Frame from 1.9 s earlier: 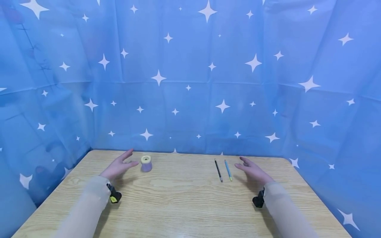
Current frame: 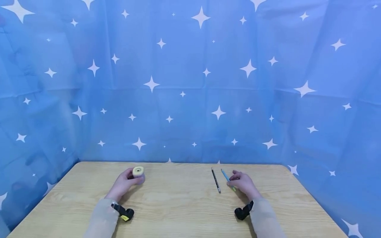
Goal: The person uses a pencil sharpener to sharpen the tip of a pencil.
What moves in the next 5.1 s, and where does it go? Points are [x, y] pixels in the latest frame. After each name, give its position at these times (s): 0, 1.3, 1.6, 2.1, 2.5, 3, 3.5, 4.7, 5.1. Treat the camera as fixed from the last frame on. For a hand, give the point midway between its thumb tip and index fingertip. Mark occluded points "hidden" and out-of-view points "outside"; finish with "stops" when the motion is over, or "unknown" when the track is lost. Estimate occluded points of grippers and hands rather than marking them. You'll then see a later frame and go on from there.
purple pencil sharpener with yellow top: [139, 175] [140, 175] [140, 175] [137, 171] [143, 162] [147, 158] [151, 159] [158, 163] [159, 162]
blue pencil: [227, 179] [230, 168] [234, 166] [231, 164] [227, 157] [215, 157] [213, 158] [206, 155] [203, 161]
left hand: [146, 174] [146, 175] [145, 174] [144, 170] [149, 162] [153, 158] [158, 159] [166, 163] [166, 163]
right hand: [233, 182] [240, 168] [244, 167] [241, 166] [237, 158] [226, 157] [224, 158] [215, 156] [213, 161]

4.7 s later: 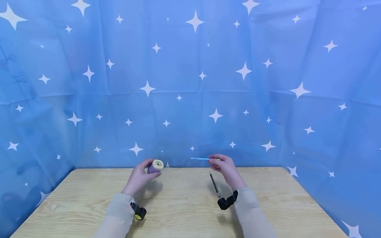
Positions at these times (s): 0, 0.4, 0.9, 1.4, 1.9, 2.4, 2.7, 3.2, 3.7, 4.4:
purple pencil sharpener with yellow top: [155, 167] [157, 167] [159, 168] [162, 170] [164, 170] [165, 170] [167, 170] [169, 172] stops
blue pencil: [204, 159] [201, 165] [199, 165] [196, 166] [194, 167] [193, 168] [191, 168] [192, 168] [191, 170] [189, 171]
left hand: [163, 167] [164, 168] [167, 168] [170, 170] [172, 171] [172, 171] [174, 171] [177, 174] stops
right hand: [214, 159] [211, 164] [210, 165] [206, 165] [204, 166] [202, 167] [201, 167] [201, 168] [200, 168] [199, 169]

